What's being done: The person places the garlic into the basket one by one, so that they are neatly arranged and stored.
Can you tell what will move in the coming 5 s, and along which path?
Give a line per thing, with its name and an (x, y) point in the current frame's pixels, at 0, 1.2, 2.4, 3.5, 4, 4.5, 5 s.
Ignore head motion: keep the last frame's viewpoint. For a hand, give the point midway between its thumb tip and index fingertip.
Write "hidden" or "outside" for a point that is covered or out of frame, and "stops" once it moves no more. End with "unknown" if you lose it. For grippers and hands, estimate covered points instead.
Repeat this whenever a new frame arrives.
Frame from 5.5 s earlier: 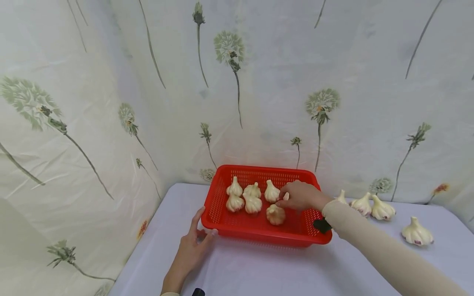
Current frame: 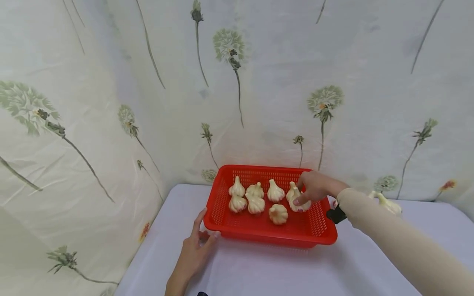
white garlic bulb: (300, 201) (297, 211) stops
right hand: (302, 199) (298, 203) (285, 208) (288, 205) (321, 183) (349, 194) (345, 204)

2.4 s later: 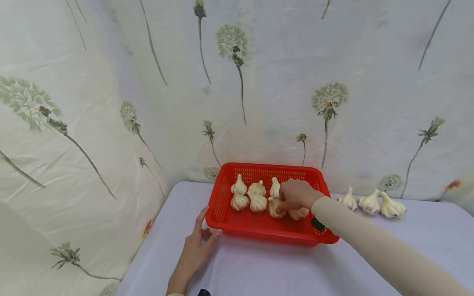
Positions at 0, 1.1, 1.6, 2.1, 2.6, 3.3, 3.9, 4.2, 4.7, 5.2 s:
white garlic bulb: (347, 201) (347, 201) (347, 201) (347, 201) (345, 201) (343, 202) (341, 201) (340, 200) (350, 181) (329, 163)
right hand: (288, 206) (290, 204) (324, 182) (352, 193) (348, 203) (345, 200) (343, 200) (340, 199) (348, 181) (331, 162)

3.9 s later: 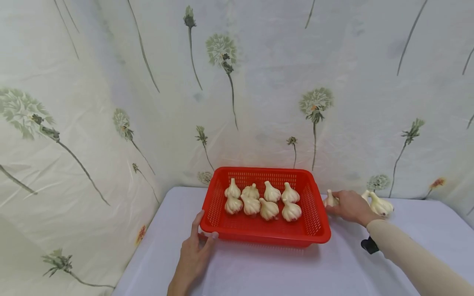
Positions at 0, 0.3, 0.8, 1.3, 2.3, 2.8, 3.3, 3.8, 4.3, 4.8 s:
white garlic bulb: (331, 201) (330, 200) (338, 181) (317, 164) (248, 195) (235, 208) (232, 217) stops
right hand: (334, 201) (331, 199) (338, 182) (320, 163) (254, 192) (243, 207) (237, 215) (236, 219) (237, 218) (242, 201)

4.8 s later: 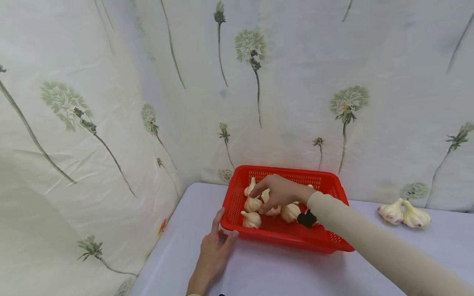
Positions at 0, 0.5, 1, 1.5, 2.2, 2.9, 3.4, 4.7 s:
white garlic bulb: (391, 212) (391, 212) (391, 212) (391, 212) (389, 215) (382, 215) stops
right hand: (264, 202) (330, 175) (390, 188) (395, 204) (390, 216) (383, 214) stops

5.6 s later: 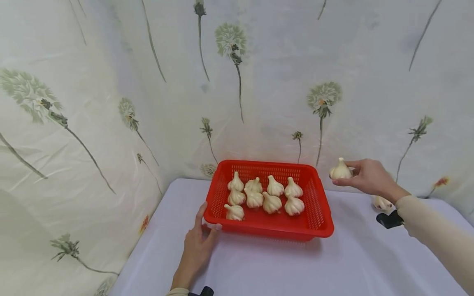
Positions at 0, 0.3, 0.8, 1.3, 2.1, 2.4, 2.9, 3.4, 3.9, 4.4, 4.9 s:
white garlic bulb: (341, 172) (322, 167) (277, 186) (260, 201) (258, 216) stops
right hand: (341, 173) (324, 169) (282, 187) (265, 201) (267, 216) (269, 218) (268, 219) (268, 218) (282, 195) (362, 179) (400, 196)

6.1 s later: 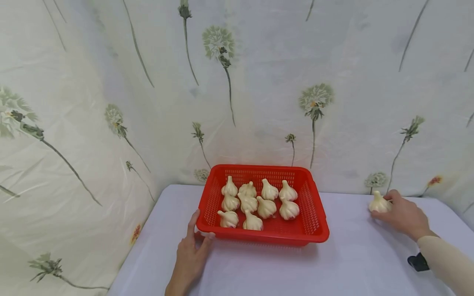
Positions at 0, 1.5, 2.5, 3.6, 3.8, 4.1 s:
white garlic bulb: (380, 204) (378, 203) (347, 182) (288, 191) (279, 194) (274, 205)
right hand: (384, 204) (380, 202) (347, 182) (292, 190) (283, 194) (278, 203)

